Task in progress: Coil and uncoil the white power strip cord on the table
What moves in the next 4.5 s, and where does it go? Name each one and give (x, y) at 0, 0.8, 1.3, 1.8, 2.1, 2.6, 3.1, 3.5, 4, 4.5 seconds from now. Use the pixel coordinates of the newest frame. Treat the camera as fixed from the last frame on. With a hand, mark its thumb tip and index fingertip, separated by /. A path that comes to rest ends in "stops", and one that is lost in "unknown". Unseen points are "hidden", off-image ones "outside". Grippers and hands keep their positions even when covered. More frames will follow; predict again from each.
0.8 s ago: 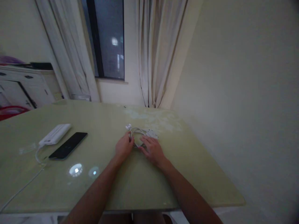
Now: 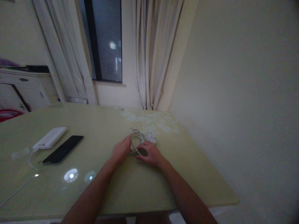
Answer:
left hand: (130, 142)/(133, 134) (128, 139)/(133, 138) (121, 133)/(122, 132) (114, 135)/(114, 133) (117, 135)/(116, 133) (117, 136)/(117, 133) (130, 143)/(131, 140) (126, 143)/(125, 136) (122, 137)/(124, 132) (128, 141)/(130, 137)
right hand: (137, 157)/(137, 149) (140, 148)/(139, 144) (148, 139)/(146, 143) (168, 132)/(170, 140) (180, 133)/(174, 135) (166, 133)/(162, 135) (162, 133)/(156, 138) (162, 133)/(157, 138) (161, 134)/(162, 134) (156, 135)/(157, 135)

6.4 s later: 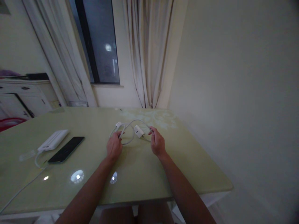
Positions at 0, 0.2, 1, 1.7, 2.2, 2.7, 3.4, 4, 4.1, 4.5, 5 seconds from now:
white power strip with cord: (132, 132) (133, 132) (129, 134) (123, 135) (117, 131) (106, 130) (108, 131) (139, 142) (137, 144) (137, 144) (136, 141)
left hand: (118, 139)/(121, 133) (121, 140)/(125, 137) (127, 143)/(132, 139) (122, 139)/(125, 139) (111, 139)/(111, 127) (120, 135)/(123, 132) (100, 134)/(96, 132) (125, 141)/(127, 144) (122, 139)/(125, 141) (122, 139)/(122, 130) (119, 135)/(120, 134)
right hand: (153, 134)/(150, 126) (155, 135)/(152, 123) (139, 143)/(135, 141) (143, 142)/(140, 140) (129, 141)/(128, 143) (122, 144)/(119, 141) (147, 133)/(145, 133) (154, 129)/(152, 129) (152, 130)/(151, 129) (142, 144)/(143, 136) (141, 153)/(143, 143)

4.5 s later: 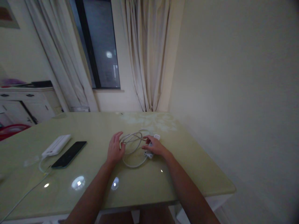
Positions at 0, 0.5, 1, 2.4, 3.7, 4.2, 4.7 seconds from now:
white power strip with cord: (138, 147) (137, 145) (135, 143) (135, 144) (134, 145) (132, 144) (131, 145)
left hand: (123, 143)/(123, 134) (120, 139)/(121, 139) (120, 138)/(121, 136) (118, 137)/(118, 136) (131, 151)/(137, 145) (132, 150)/(138, 143) (133, 149)/(137, 142)
right hand: (143, 148)/(143, 140) (142, 158)/(144, 146) (140, 150)/(143, 142) (151, 139)/(153, 137) (148, 139)/(149, 138) (143, 143)/(143, 140) (141, 146)/(140, 143)

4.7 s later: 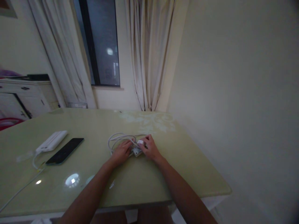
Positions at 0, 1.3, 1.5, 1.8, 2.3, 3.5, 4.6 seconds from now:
white power strip with cord: (130, 144) (131, 145) (130, 145) (130, 144) (132, 145) (135, 147) (134, 149)
left hand: (131, 147)/(136, 141) (124, 145)/(130, 144) (121, 142)/(125, 138) (121, 145)/(123, 138) (126, 142)/(126, 140) (130, 143)/(133, 137) (131, 145)/(132, 139)
right hand: (140, 145)/(139, 141) (145, 141)/(144, 136) (146, 141)/(144, 136) (146, 142)/(144, 136) (146, 142)/(143, 136) (141, 144)/(141, 139) (142, 144)/(141, 139)

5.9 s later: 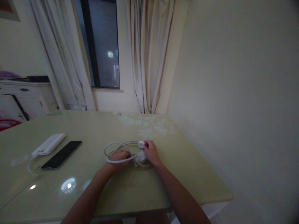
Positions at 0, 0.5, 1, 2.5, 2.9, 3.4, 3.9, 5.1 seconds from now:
left hand: (131, 157)/(129, 161) (111, 153)/(109, 152) (121, 139)/(117, 135) (128, 139)/(128, 137) (122, 137)/(124, 136) (118, 136)/(119, 135) stops
right hand: (145, 147)/(143, 143) (144, 145)/(143, 142) (139, 144)/(140, 142) (135, 148)/(133, 140) (134, 149)/(134, 139) (134, 148)/(133, 140) (134, 148)/(133, 142) (134, 150)/(132, 140)

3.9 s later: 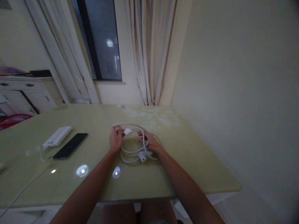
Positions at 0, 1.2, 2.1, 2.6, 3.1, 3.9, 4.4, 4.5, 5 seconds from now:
white power strip with cord: (139, 144) (140, 144) (139, 142) (148, 134) (148, 136) (148, 136) (148, 136) (147, 136) (142, 138)
left hand: (121, 128)/(121, 127) (122, 128)/(123, 126) (114, 125)/(116, 127) (115, 128)/(115, 127) (115, 126)/(117, 125) (117, 126)/(118, 127) (116, 126)/(116, 127) (115, 126)/(116, 127) (121, 129)/(118, 127)
right hand: (138, 139)/(137, 134) (139, 141)/(136, 131) (141, 136)/(139, 131) (158, 128)/(160, 123) (157, 127)/(156, 124) (152, 129)/(152, 125) (151, 130)/(152, 126) (151, 130)/(152, 125) (140, 138)/(141, 128)

